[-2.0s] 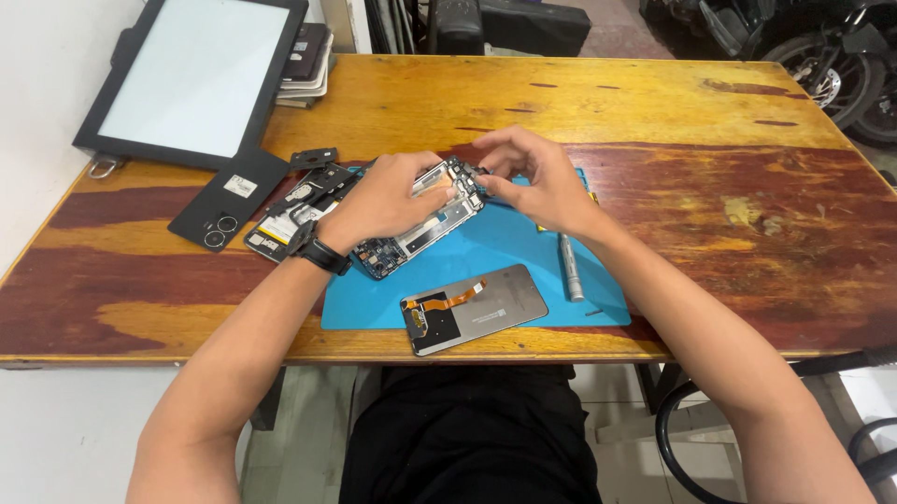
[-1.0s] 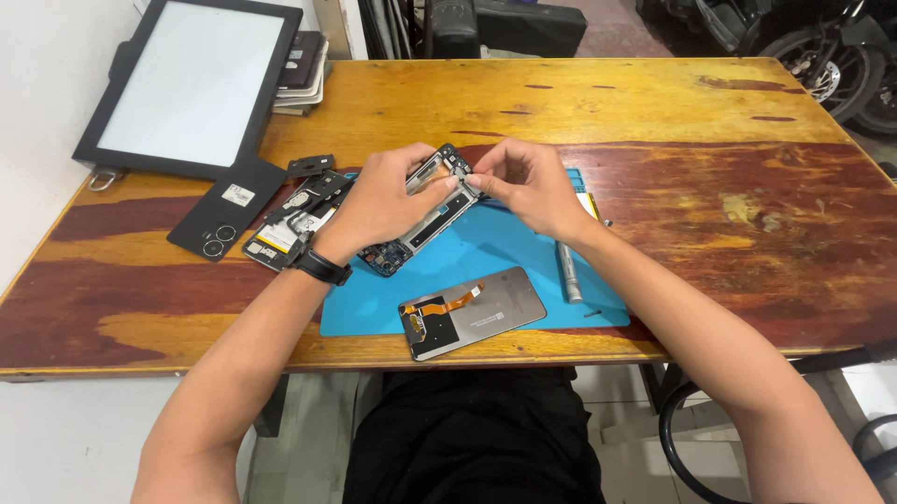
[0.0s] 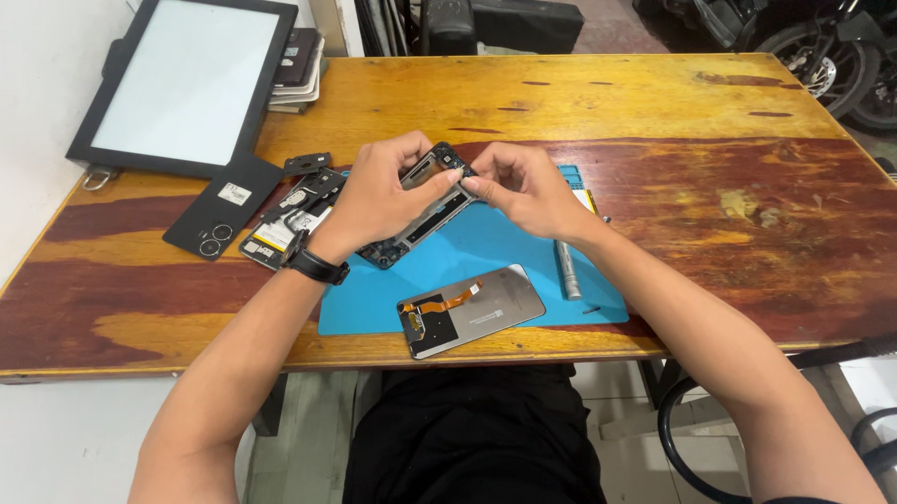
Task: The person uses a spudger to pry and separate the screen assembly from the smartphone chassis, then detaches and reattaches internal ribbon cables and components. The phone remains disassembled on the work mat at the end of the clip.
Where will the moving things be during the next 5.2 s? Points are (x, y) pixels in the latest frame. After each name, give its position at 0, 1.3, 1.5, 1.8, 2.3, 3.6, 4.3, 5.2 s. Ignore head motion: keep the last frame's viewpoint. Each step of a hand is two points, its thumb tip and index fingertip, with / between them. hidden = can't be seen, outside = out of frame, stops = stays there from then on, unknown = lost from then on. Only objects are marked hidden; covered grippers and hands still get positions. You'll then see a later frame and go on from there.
smartphone chassis with exposed circuit board: (418, 207) (424, 193) (429, 191) (420, 176) (379, 128) (444, 155) (401, 178) (416, 197)
phone screen assembly with orange ribbon cable: (469, 309) (469, 309) (469, 309) (469, 309) (469, 311) (471, 275) (521, 183) (504, 158)
left hand: (455, 178)/(436, 176) (455, 171)/(437, 141) (452, 211)/(426, 144) (428, 169)/(413, 145) (364, 107)/(380, 109) (455, 196)/(432, 95) (409, 134)/(428, 154) (422, 147)/(452, 188)
right hand: (468, 186)/(470, 185) (473, 166)/(474, 179) (476, 165)/(482, 179) (497, 162)/(506, 169) (494, 322)/(467, 259) (498, 308)/(490, 249) (503, 158)/(511, 147) (498, 189)/(485, 109)

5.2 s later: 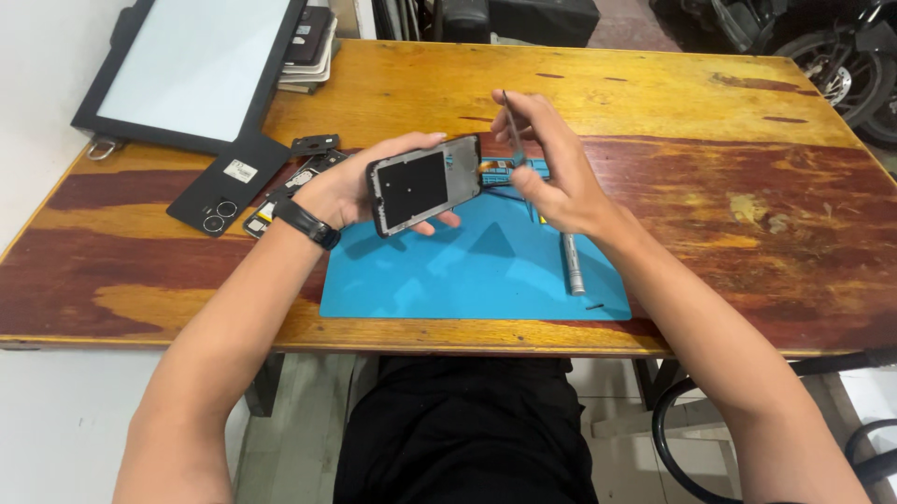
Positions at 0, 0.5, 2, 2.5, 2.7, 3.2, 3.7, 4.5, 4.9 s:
smartphone chassis with exposed circuit board: (425, 183) (433, 190) (435, 207) (452, 190) (454, 214) (442, 256) (432, 249) stops
phone screen assembly with orange ribbon cable: (517, 147) (473, 176) (440, 207) hidden hidden hidden hidden hidden hidden
left hand: (434, 133)/(461, 176) (438, 135)/(473, 176) (453, 151)/(479, 165) (449, 229)/(475, 136) (448, 249)/(488, 161) (440, 297)/(475, 233) (445, 204)/(444, 153) (401, 191)/(376, 144) (404, 227)/(401, 157)
right hand: (510, 177)/(501, 97) (469, 237)/(464, 131) (440, 253)/(407, 190) (520, 126)/(523, 111) (509, 145)/(515, 139) (525, 148)/(535, 152) (512, 173)/(515, 167) (476, 211)/(483, 203) (432, 275)/(400, 260)

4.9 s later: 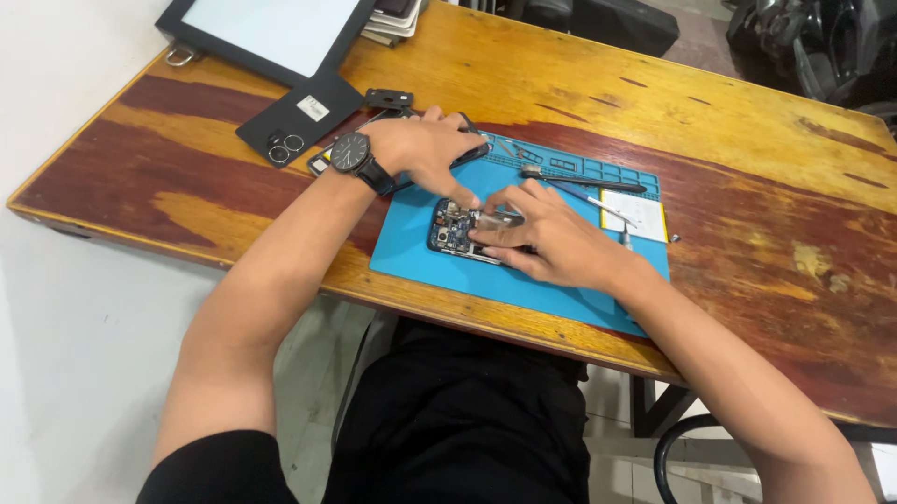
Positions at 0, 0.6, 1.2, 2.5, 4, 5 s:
left hand: (472, 210)/(480, 139) (451, 236)/(477, 146) (450, 235)/(476, 146) (460, 233)/(477, 143) (456, 245)/(474, 147) (466, 216)/(481, 148)
right hand: (498, 263)/(470, 241) (496, 257)/(474, 238) (506, 248)/(472, 236) (494, 251)/(465, 236) (479, 277)/(475, 221) (476, 280)/(478, 223)

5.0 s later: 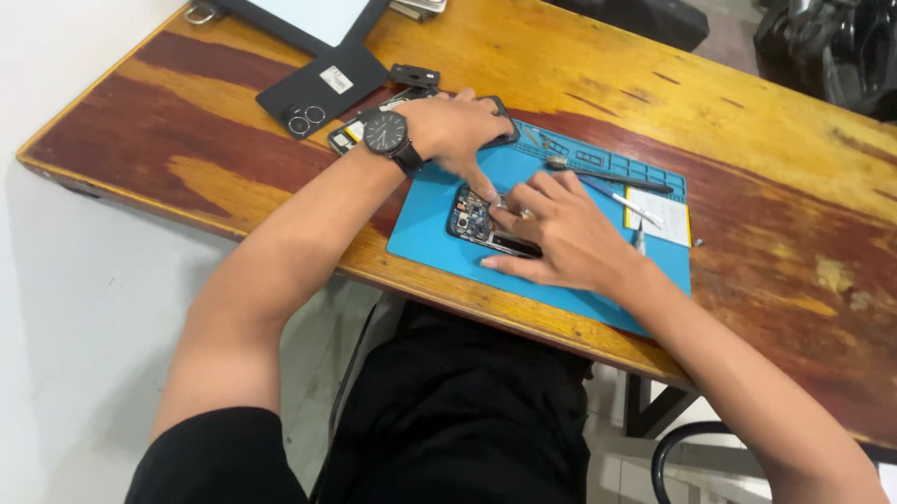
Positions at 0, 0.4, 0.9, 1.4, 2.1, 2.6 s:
left hand: (483, 206)/(504, 137) (492, 200)/(504, 134) (490, 205)/(508, 131) (485, 203)/(505, 134) (483, 219)/(504, 132) (531, 227)/(525, 195)
right hand: (490, 273)/(497, 214) (503, 273)/(500, 223) (495, 274)/(495, 215) (503, 279)/(504, 220) (559, 211)/(567, 189) (560, 266)/(546, 258)

